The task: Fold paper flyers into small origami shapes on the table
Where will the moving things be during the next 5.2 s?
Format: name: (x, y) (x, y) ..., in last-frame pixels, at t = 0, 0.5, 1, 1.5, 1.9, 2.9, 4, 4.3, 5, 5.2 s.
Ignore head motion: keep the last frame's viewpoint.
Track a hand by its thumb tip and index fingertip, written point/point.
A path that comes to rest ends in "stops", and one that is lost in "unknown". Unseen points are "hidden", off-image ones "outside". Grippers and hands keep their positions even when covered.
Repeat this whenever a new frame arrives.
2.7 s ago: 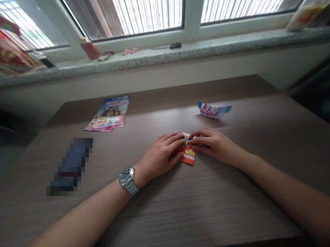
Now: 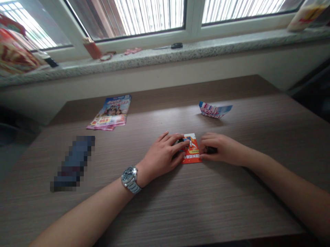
red and white folded paper flyer: (190, 148) (190, 148) (187, 148) (185, 141) (184, 141) (184, 141) (184, 141) (184, 140) (180, 131) (181, 132)
left hand: (183, 153)/(191, 143) (183, 153)/(191, 143) (182, 151)/(188, 142) (182, 149)/(188, 140) (183, 154)/(191, 145) (184, 158)/(191, 147) (184, 158)/(190, 147) (185, 158)/(190, 146) (181, 151)/(182, 139) (181, 152)/(182, 140)
right hand: (199, 156)/(204, 156) (201, 152)/(202, 153) (200, 147)/(193, 142) (196, 150)/(190, 148) (195, 144)/(196, 145) (189, 130)/(190, 132) (193, 139)/(186, 136) (194, 138)/(187, 135) (196, 142)/(191, 143) (196, 144)/(190, 144)

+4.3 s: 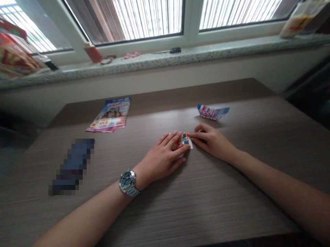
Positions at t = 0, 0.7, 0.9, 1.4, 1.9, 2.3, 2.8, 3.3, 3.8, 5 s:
red and white folded paper flyer: (184, 141) (180, 132) (180, 133) (181, 137) (180, 139) (180, 139) (181, 139) (176, 138) (177, 138) (185, 142)
left hand: (185, 159)/(190, 147) (181, 153)/(182, 141) (181, 154)/(182, 141) (181, 153)/(182, 144) (182, 151)/(182, 145) (179, 148)/(185, 137) (174, 145)/(180, 138) (170, 146)/(179, 140) (180, 152)/(181, 142) (189, 166)/(193, 155)
right hand: (193, 140)/(186, 137) (195, 144)/(190, 144) (195, 145)/(190, 146) (194, 147)/(190, 144) (194, 147)/(190, 145) (194, 148)/(191, 147) (194, 150)/(188, 149) (196, 149)/(191, 150) (197, 152)/(191, 148) (196, 142)/(194, 142)

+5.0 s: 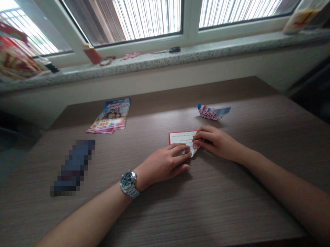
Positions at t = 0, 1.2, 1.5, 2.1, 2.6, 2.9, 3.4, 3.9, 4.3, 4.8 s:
left hand: (189, 168)/(193, 156) (186, 165)/(192, 153) (186, 165)/(192, 152) (185, 165)/(192, 153) (183, 168)/(191, 155) (183, 169)/(191, 154) (180, 164)/(185, 153) (182, 167)/(189, 153) stops
right hand: (196, 143)/(194, 143) (194, 145)/(188, 143) (195, 152)/(186, 146) (197, 153)/(186, 146) (199, 155)/(186, 146) (200, 158)/(187, 147) stops

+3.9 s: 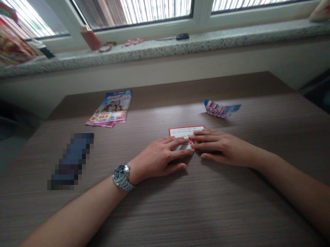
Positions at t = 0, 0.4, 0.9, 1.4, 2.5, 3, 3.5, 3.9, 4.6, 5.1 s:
left hand: (185, 167)/(193, 152) (187, 169)/(194, 152) (186, 169)/(194, 153) (186, 170)/(195, 154) (187, 173)/(196, 156) stops
right hand: (203, 156)/(190, 147) (204, 156)/(190, 147) (203, 156)/(192, 149) (204, 155)/(191, 149) (199, 149)/(194, 147) (196, 148)/(198, 149) (204, 138)/(206, 139) (209, 131)/(212, 133) (197, 149)/(200, 151) (208, 132)/(211, 134)

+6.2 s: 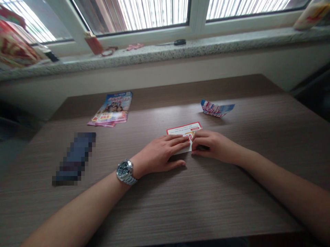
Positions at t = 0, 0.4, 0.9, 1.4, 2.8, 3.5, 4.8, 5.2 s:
left hand: (186, 164)/(192, 145) (186, 164)/(192, 144) (186, 163)/(194, 145) (185, 163)/(193, 146) (181, 163)/(190, 150) (180, 162)/(190, 150) (180, 162)/(189, 150) (179, 158)/(189, 150)
right hand: (193, 152)/(195, 153) (192, 147)/(194, 148) (194, 142)/(196, 144) (197, 138)/(195, 137) (201, 148)/(189, 142) stops

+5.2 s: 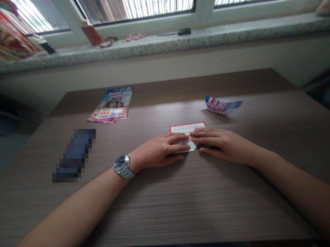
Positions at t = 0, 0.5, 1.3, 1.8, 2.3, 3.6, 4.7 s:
left hand: (182, 158)/(192, 149) (181, 157)/(193, 151) (182, 156)/(189, 150) (181, 150)/(188, 147) (183, 150)/(182, 148) (182, 140)/(183, 136) (185, 157)/(195, 141)
right hand: (203, 150)/(191, 142) (203, 149)/(191, 145) (203, 151)/(191, 146) (203, 152)/(191, 146) (203, 155)/(192, 152) (200, 159)/(186, 151) (203, 151)/(191, 142)

